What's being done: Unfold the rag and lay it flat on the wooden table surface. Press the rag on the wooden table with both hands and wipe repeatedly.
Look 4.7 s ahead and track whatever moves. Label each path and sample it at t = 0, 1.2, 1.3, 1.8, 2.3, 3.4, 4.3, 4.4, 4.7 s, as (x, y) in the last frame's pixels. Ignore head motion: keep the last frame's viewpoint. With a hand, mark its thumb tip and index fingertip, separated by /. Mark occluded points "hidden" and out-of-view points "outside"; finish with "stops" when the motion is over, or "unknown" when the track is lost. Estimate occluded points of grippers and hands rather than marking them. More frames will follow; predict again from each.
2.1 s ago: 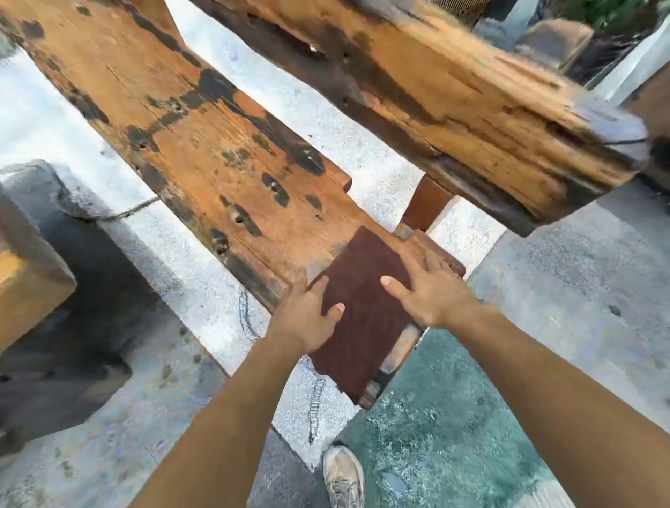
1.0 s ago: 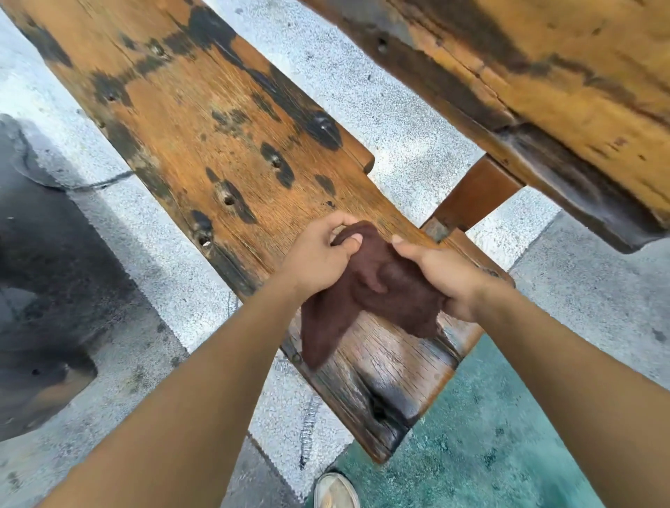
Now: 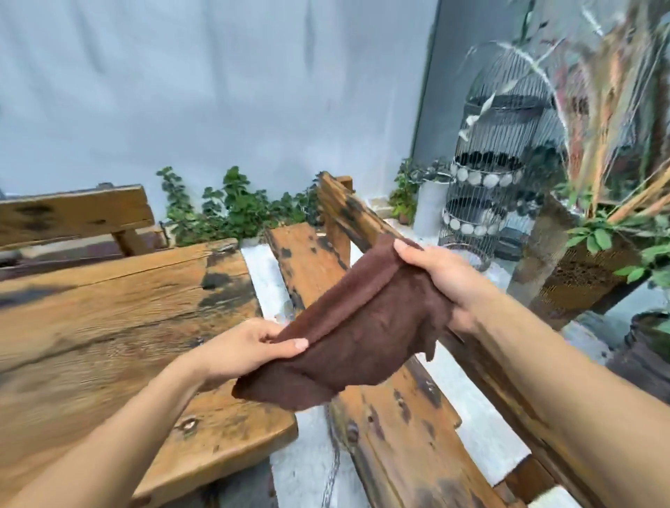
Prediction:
brown rag: (356, 330) (8, 359) (23, 350) (72, 391) (91, 440) (125, 428) (150, 321) (152, 309) (158, 287)
left hand: (309, 346)/(298, 365) outside outside outside (36, 502)/(38, 499) (110, 434)/(108, 424) (144, 319)/(136, 309) (144, 306)/(137, 294) (150, 281)/(142, 270)
right hand: (390, 250)/(378, 260) (94, 278)/(98, 259) (108, 282)/(107, 266) (165, 379)/(156, 369) (166, 437)/(158, 432) (131, 423)/(157, 391) (158, 307)/(174, 288) (160, 296)/(176, 278) (164, 275)/(179, 261)

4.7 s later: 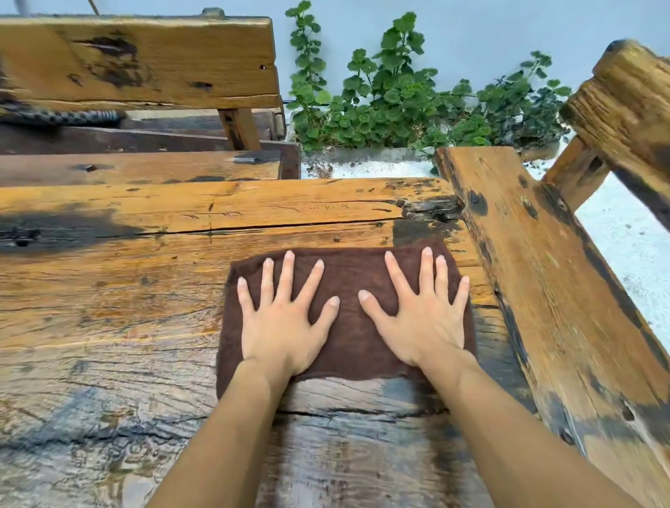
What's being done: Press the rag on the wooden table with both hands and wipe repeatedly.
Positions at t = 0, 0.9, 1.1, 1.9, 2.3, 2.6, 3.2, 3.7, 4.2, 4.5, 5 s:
brown rag: (347, 314) (356, 202) (358, 212) (370, 335) (371, 506) outside outside outside outside outside (191, 407)
left hand: (334, 299)/(319, 258) (345, 189)/(332, 166) (346, 202)/(333, 179) (353, 330)/(338, 283) outside/(328, 433) outside outside outside outside outside (173, 391)/(162, 337)
right hand: (365, 291)/(391, 251) (368, 185)/(392, 161) (370, 200)/(391, 175) (392, 335)/(410, 285) outside/(427, 425) outside outside outside outside outside/(257, 485) (212, 382)/(262, 321)

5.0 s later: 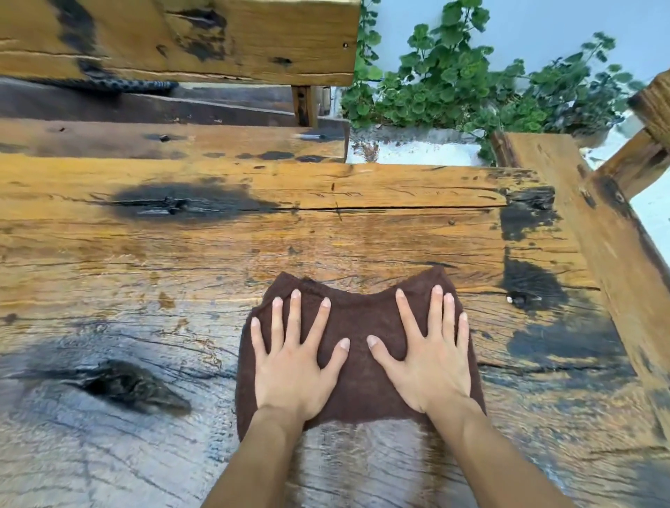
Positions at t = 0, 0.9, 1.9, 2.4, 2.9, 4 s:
brown rag: (358, 354) (347, 197) (324, 305) (296, 474) outside outside
left hand: (344, 341)/(325, 298) (337, 184)/(322, 161) (310, 309)/(298, 268) (275, 487)/(266, 421) outside outside
right hand: (375, 335)/(406, 289) (357, 184)/(382, 160) (338, 302)/(364, 260) (317, 477)/(352, 409) outside outside

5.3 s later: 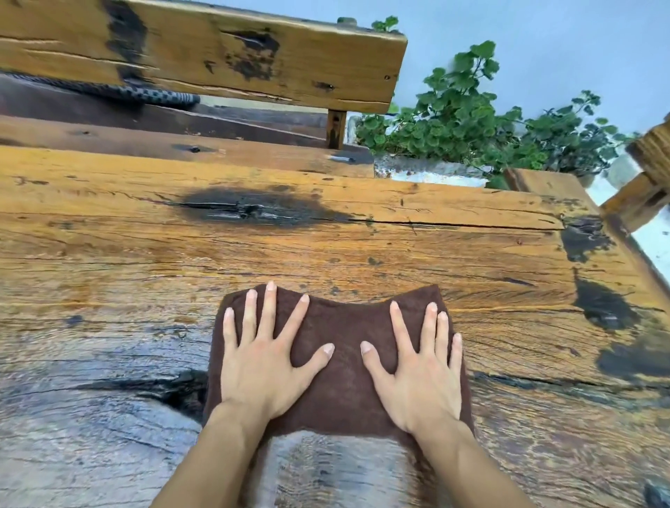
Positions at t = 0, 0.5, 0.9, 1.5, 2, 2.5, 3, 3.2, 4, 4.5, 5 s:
brown rag: (341, 364) (334, 252) (330, 205) (330, 228) (335, 362) outside outside outside outside outside (193, 404)
left hand: (328, 345)/(306, 292) (324, 233)/(308, 200) (321, 189)/(306, 164) (322, 228)/(310, 198) (332, 381)/(311, 318) outside outside outside outside outside/(94, 438) (160, 386)/(141, 326)
right hand: (370, 342)/(398, 300) (355, 231)/(379, 205) (346, 189)/(367, 170) (348, 222)/(370, 197) (353, 361)/(384, 315) outside/(362, 495) outside outside outside outside/(278, 444) (252, 378)/(294, 334)

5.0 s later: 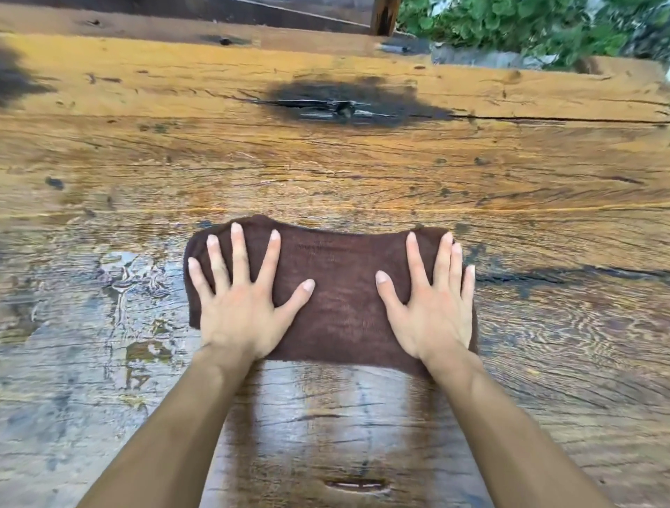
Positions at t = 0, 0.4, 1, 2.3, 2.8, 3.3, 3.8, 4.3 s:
brown rag: (335, 296) (341, 233) (338, 115) (339, 241) (321, 371) (292, 507) outside outside
left hand: (308, 281)/(272, 230) (312, 210)/(285, 168) (314, 93)/(289, 61) (305, 239)/(284, 191) (281, 374)/(260, 315) outside/(235, 449) outside outside
right hand: (386, 274)/(415, 235) (387, 210)/(417, 179) (374, 86)/(399, 60) (378, 229)/(400, 189) (364, 357)/(396, 306) (337, 506)/(377, 438) outside outside/(328, 499)

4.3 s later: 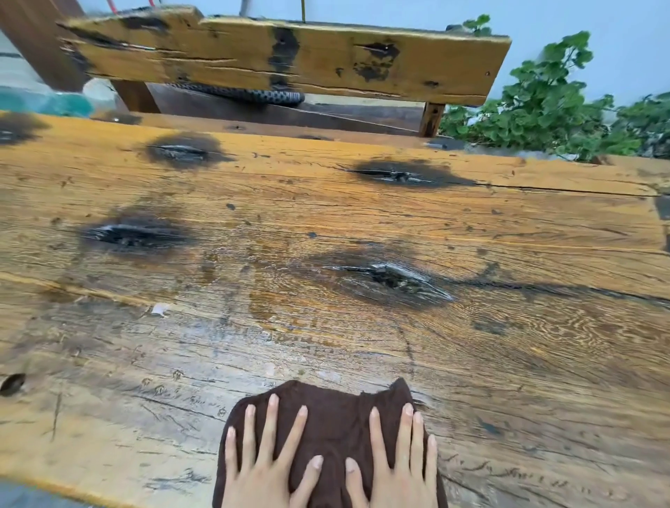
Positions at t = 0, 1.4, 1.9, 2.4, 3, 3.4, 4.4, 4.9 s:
brown rag: (330, 452) (309, 235) (314, 184) (321, 159) (304, 186) (281, 248) (217, 417) (214, 412)
left hand: (316, 453)/(299, 417) (305, 221)/(293, 198) (309, 173)/(298, 154) (313, 149)/(304, 133) (296, 187)/(295, 167) (275, 258)/(274, 223) (199, 448)/(204, 391) (204, 387)/(206, 350)
right hand: (354, 451)/(380, 410) (320, 225)/(346, 204) (323, 169)/(346, 153) (327, 147)/(349, 133) (306, 186)/(319, 167) (285, 258)/(305, 225) (217, 441)/(252, 384) (230, 405)/(258, 363)

